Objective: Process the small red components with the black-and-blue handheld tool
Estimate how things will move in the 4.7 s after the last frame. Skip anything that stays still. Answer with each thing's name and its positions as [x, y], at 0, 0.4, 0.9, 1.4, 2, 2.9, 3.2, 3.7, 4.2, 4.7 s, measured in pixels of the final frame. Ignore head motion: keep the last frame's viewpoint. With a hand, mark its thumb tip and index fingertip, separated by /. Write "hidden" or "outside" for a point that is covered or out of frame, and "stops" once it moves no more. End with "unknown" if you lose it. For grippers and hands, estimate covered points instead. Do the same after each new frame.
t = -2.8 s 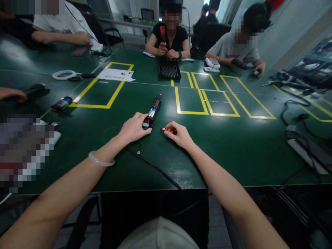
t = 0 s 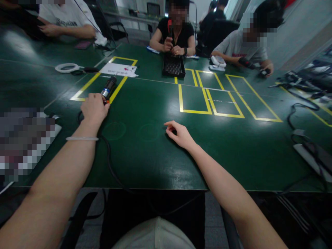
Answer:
black-and-blue corded handheld tool: [107, 91] [106, 91] [106, 91] [106, 91] [106, 91] [106, 91] [106, 93] [134, 100] [163, 115] [167, 118]
small red component: hidden hidden [161, 133] [163, 131] [162, 132] [163, 131] stops
left hand: [111, 103]/[103, 100] [123, 100]/[123, 100] [162, 136]/[168, 123] [162, 137]/[162, 131] [162, 129]/[158, 137] [109, 105]/[91, 92] [113, 108]/[102, 99] [138, 118]/[132, 105] [159, 133]/[160, 118] [161, 136]/[163, 121]
right hand: [168, 132]/[164, 127] [168, 132]/[164, 128] [164, 137]/[161, 135] [164, 134]/[164, 131] [164, 135]/[163, 131] [165, 134]/[164, 132] [165, 134]/[164, 132] [166, 133]/[166, 130] [167, 131]/[169, 129] [166, 133]/[168, 130]

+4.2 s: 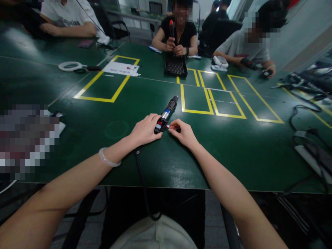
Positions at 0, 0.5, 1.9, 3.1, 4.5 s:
black-and-blue corded handheld tool: [167, 114] [171, 117] [125, 95] [115, 93] [115, 93]
small red component: [168, 127] [167, 129] hidden [159, 127] [165, 131]
left hand: [161, 133]/[162, 118] [163, 135]/[165, 121] [127, 106]/[118, 98] [160, 126]/[165, 117] [165, 129]/[164, 132]
right hand: [169, 130]/[171, 129] [168, 133]/[170, 129] [171, 132]/[168, 131] [167, 135]/[165, 126] [166, 134]/[167, 131]

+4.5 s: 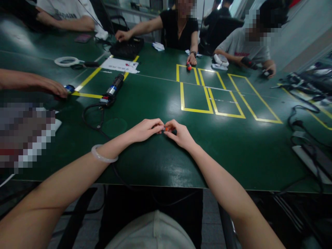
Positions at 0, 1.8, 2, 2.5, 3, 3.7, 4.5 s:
black-and-blue corded handheld tool: [113, 90] hidden [130, 95] [167, 114] [169, 115] [163, 109] [115, 88]
small red component: [163, 129] [164, 128] [164, 127] [167, 126] [165, 127] [156, 123] hidden
right hand: [165, 133]/[165, 129] [166, 131]/[167, 129] [166, 130]/[167, 128] [169, 130]/[171, 127] [169, 131]/[168, 128] [172, 129]/[168, 124] [171, 129]/[167, 126]

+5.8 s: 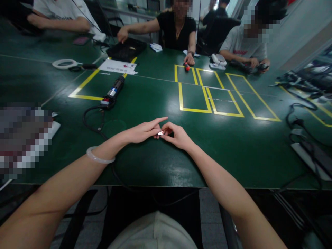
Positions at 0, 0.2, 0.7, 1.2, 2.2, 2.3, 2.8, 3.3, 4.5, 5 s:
black-and-blue corded handheld tool: [113, 92] [113, 92] [113, 92] [113, 92] [113, 92] [113, 92] [113, 91] [119, 94] [165, 116] [166, 115]
small red component: [160, 133] [162, 130] stops
left hand: [161, 130]/[168, 118] [160, 126]/[164, 120] [162, 130]/[162, 127] [162, 130]/[163, 128] [153, 117]/[154, 116] [147, 112]/[147, 109] [112, 107]/[103, 94] [121, 111]/[115, 99] [160, 133]/[163, 119] [164, 129]/[162, 119]
right hand: [162, 136]/[163, 133] [163, 134]/[165, 130] [163, 130]/[165, 129] [166, 126]/[165, 132] [166, 129]/[168, 126] [166, 129]/[168, 126] [165, 130]/[167, 127] [165, 131]/[167, 128] [166, 132]/[166, 128] [168, 131]/[164, 130]

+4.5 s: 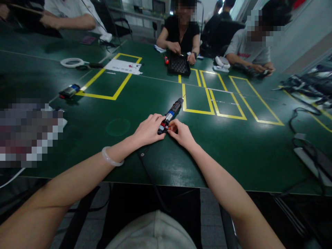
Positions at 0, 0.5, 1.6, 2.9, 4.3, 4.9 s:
black-and-blue corded handheld tool: [170, 116] [171, 115] [128, 91] [122, 89] stops
small red component: [167, 128] [167, 127] [124, 102] [120, 100] [166, 128] [166, 125]
left hand: [164, 133]/[166, 119] [168, 129]/[165, 119] [129, 103]/[121, 96] [122, 102]/[117, 99] [168, 128]/[173, 120] [166, 130]/[168, 124]

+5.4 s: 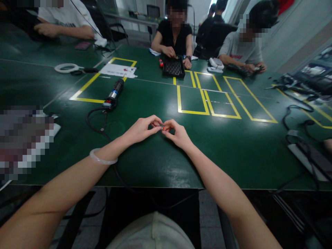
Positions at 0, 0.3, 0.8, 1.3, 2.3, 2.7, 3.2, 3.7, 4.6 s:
black-and-blue corded handheld tool: [114, 94] [114, 94] [113, 94] [132, 100] [166, 117] [166, 117] [160, 110] [117, 95] [111, 93]
small red component: [162, 127] [162, 127] [162, 127] [162, 127] [162, 128] [162, 128] [152, 121] hidden hidden
left hand: [162, 128]/[162, 126] [156, 120]/[157, 117] [115, 109]/[105, 98] [130, 115]/[125, 104] [159, 134]/[162, 120] [165, 130]/[160, 121] [154, 124]/[152, 112] [120, 105]/[110, 97] [111, 101]/[106, 98]
right hand: [162, 133]/[163, 127] [164, 131]/[164, 128] [165, 130]/[164, 127] [164, 130]/[164, 128] [164, 132]/[165, 129] [167, 131]/[163, 129] stops

